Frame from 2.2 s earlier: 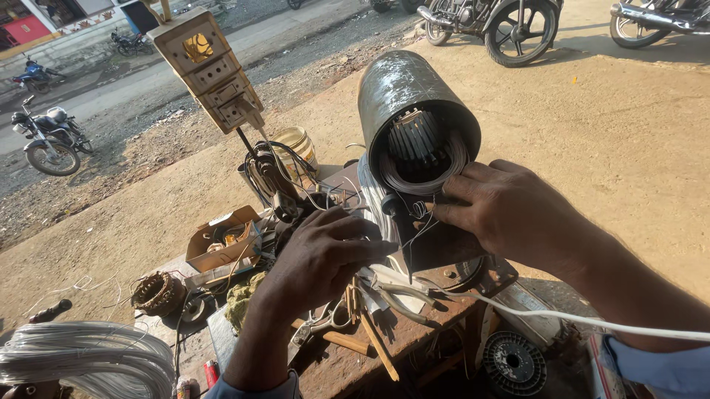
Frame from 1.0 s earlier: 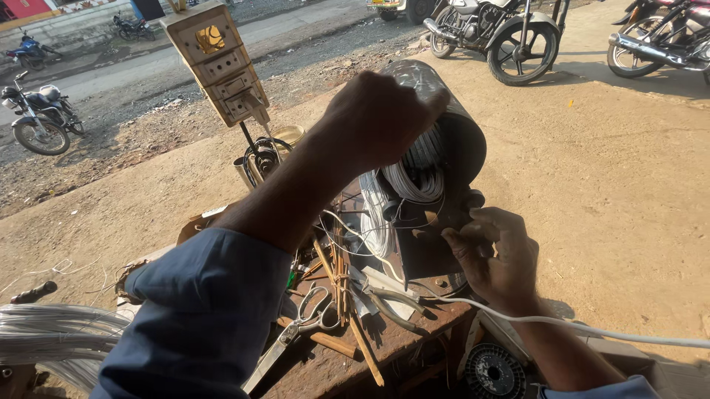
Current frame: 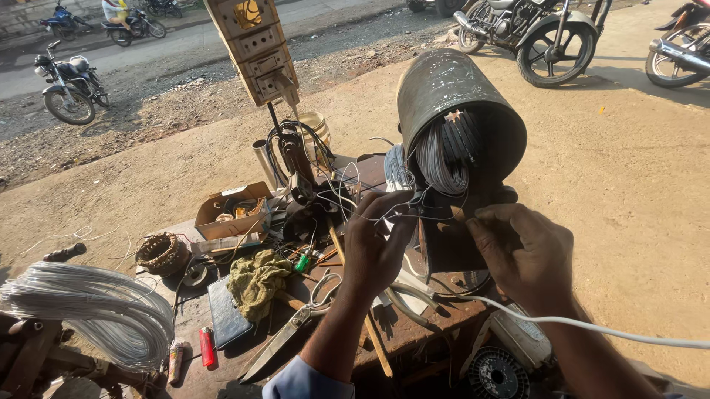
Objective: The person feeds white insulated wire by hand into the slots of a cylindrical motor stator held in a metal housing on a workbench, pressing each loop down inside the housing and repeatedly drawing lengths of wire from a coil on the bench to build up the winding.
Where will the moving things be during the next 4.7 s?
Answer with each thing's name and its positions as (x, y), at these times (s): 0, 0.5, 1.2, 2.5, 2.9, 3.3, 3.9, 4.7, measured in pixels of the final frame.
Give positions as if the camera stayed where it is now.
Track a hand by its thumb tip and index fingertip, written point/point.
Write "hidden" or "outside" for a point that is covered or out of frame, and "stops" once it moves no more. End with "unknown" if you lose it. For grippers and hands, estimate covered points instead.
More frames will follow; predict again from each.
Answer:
left hand: (409, 215)/(408, 198) (423, 204)/(427, 202) (394, 227)/(405, 233) (412, 208)/(409, 196) (425, 215)/(420, 197) (424, 207)/(404, 189) (441, 192)/(367, 144) (421, 166)/(410, 103)
right hand: (476, 224)/(483, 215) (446, 204)/(434, 187) (434, 198)/(425, 185) (426, 210)/(420, 194) (426, 216)/(416, 184) (427, 216)/(418, 192) (470, 159)/(483, 136) (448, 120)/(434, 109)

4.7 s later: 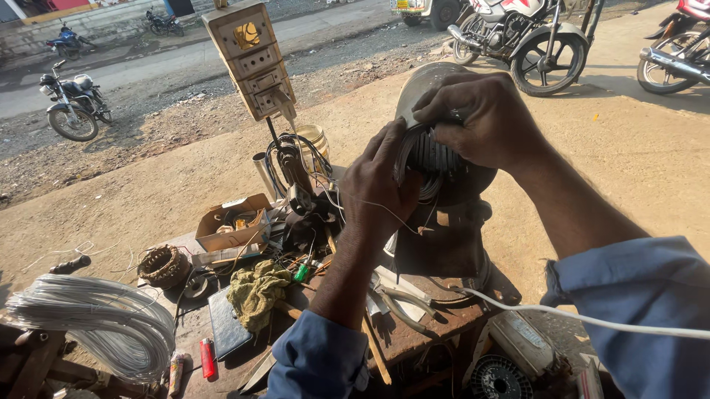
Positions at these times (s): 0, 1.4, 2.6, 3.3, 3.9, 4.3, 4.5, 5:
white insulation paper strip: (404, 288) (404, 288) (404, 288) (427, 291) (443, 309) (566, 254) (472, 208) (452, 190)
left hand: (413, 175)/(401, 116) (417, 169)/(435, 106) (371, 289)/(369, 279) (404, 293)/(393, 272) (454, 322)/(457, 316) (420, 284)/(416, 272) (434, 237)/(427, 212) (441, 229)/(431, 188)
right hand: (437, 131)/(423, 121) (469, 142)/(482, 125) (520, 241)/(522, 244) (456, 278)/(457, 275) (475, 358)/(466, 326) (585, 274)/(578, 249) (506, 217)/(497, 196) (474, 197)/(468, 186)

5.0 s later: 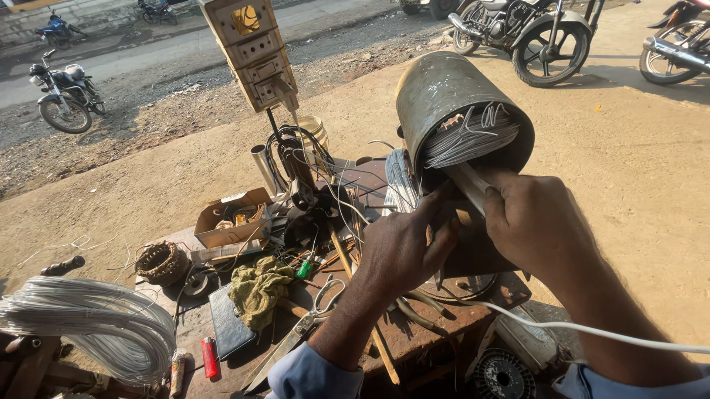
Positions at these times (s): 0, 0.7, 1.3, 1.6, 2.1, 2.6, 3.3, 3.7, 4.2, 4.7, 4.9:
white insulation paper strip: (470, 186) (461, 176) (454, 167) (453, 172) (451, 174) (451, 174) (451, 174) hidden hidden hidden hidden
white insulation paper strip: (382, 297) (382, 297) (382, 297) (382, 297) (370, 288) (449, 335) (559, 300) (578, 198) (582, 206) (604, 221) (570, 212)
bundle of thin wooden sticks: (358, 266) (358, 266) (357, 255) (354, 256) (333, 263) (333, 263) (333, 263) (333, 263) (333, 263) hidden hidden
left hand: (454, 226)/(443, 183) (447, 231)/(430, 187) (385, 290)/(373, 267) (374, 292)/(366, 264) (365, 296)/(370, 279) (431, 355)/(443, 345) (417, 293)/(416, 286) (473, 250)/(470, 228) (459, 218)/(446, 192) (436, 149)/(451, 99) (450, 129)/(471, 96)
right hand: (489, 192)/(482, 181) (449, 162)/(458, 162) (479, 158)/(480, 161) (485, 185)/(492, 173) (519, 295)/(524, 291) (462, 345)/(449, 317) (604, 334)/(583, 309) (610, 240)/(611, 210) (579, 240)/(578, 219) (588, 249)/(585, 230) (573, 245)/(563, 227)

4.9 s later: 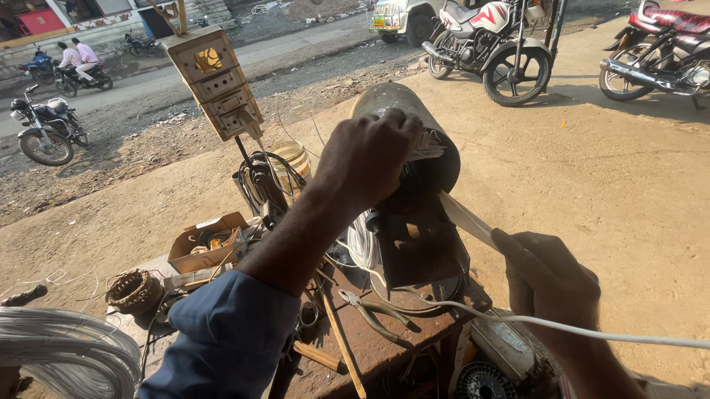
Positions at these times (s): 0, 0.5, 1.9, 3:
white insulation paper strip: (466, 219) (457, 198) (440, 201) (436, 212)
left hand: (397, 150)/(413, 121) (437, 173)/(429, 135) (471, 155)/(431, 147) (474, 157)/(430, 150)
right hand: (510, 251)/(499, 235) (501, 231)/(481, 212) (483, 230)/(468, 207) (470, 244)/(458, 226)

